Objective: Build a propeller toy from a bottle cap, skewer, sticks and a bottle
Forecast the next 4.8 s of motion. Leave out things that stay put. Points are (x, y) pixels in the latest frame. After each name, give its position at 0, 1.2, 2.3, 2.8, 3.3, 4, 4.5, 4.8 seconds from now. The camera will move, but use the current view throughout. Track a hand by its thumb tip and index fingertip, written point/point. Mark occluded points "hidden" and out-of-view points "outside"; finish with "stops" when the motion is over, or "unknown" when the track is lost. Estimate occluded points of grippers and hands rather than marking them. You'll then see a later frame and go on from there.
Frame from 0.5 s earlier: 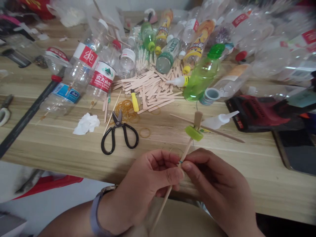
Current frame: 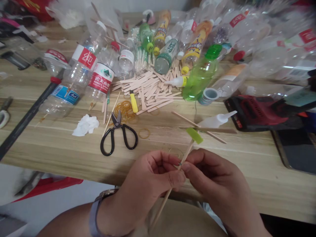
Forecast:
wooden skewer propeller with green bottle cap and thread: (184, 158) (186, 155) (186, 157) (189, 157) (188, 157) (174, 144) stops
white glue bottle with yellow-green label: (214, 122) (214, 122) (214, 122) (214, 122) (214, 122) (214, 122) (220, 129) (223, 144)
left hand: (197, 181)/(179, 168) (181, 165)/(178, 170) (187, 159)/(185, 173) (192, 165)/(194, 177) (191, 162)/(190, 174) (178, 147)/(175, 155) (176, 140)/(173, 149) (175, 142)/(171, 151)
right hand: (179, 162)/(183, 171) (180, 159)/(183, 169) (179, 159)/(183, 169) (181, 160)/(184, 169) (182, 162)/(182, 167) (223, 140)/(225, 136) (203, 135)/(211, 129) (220, 156)/(217, 142)

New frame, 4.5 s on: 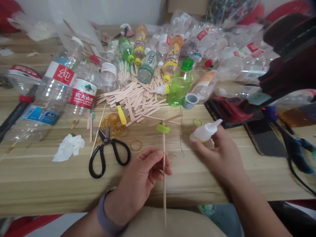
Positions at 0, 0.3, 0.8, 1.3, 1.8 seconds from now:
white glue bottle with yellow-green label: (204, 133) (207, 149) (214, 150) (209, 151) (198, 154)
left hand: (166, 150)/(165, 159) (166, 153)/(164, 162) (166, 153)/(164, 162) (165, 157)/(161, 168) (164, 157)/(159, 168)
right hand: (190, 139)/(197, 132) (207, 159)/(203, 145) (218, 158)/(214, 143) (229, 163)/(215, 144) (211, 169)/(211, 149)

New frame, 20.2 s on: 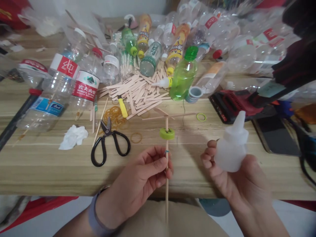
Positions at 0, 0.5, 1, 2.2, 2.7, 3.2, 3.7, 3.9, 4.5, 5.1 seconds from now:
wooden skewer propeller with green bottle cap and thread: (167, 150) (169, 152) (172, 152) (181, 159) (182, 160) (184, 161) (188, 164) (188, 166) (174, 157) (168, 155)
white glue bottle with yellow-green label: (232, 146) (223, 131) (216, 133) stops
left hand: (174, 160)/(168, 156) (178, 162)/(170, 160) (179, 164)/(173, 160) (188, 169)/(181, 168) (191, 170)/(182, 172) (194, 171)/(184, 175) (191, 172)/(184, 181) (193, 174)/(185, 179) (178, 152)/(178, 164) (169, 151)/(168, 157)
right hand: (249, 153)/(221, 140) (205, 136)/(211, 125) (250, 160)/(260, 150) (179, 160)/(183, 166) (181, 163)/(187, 169) (182, 163)/(189, 171) (184, 167)/(189, 176) (185, 169)/(189, 178) (192, 151)/(187, 153) (197, 144)/(189, 145)

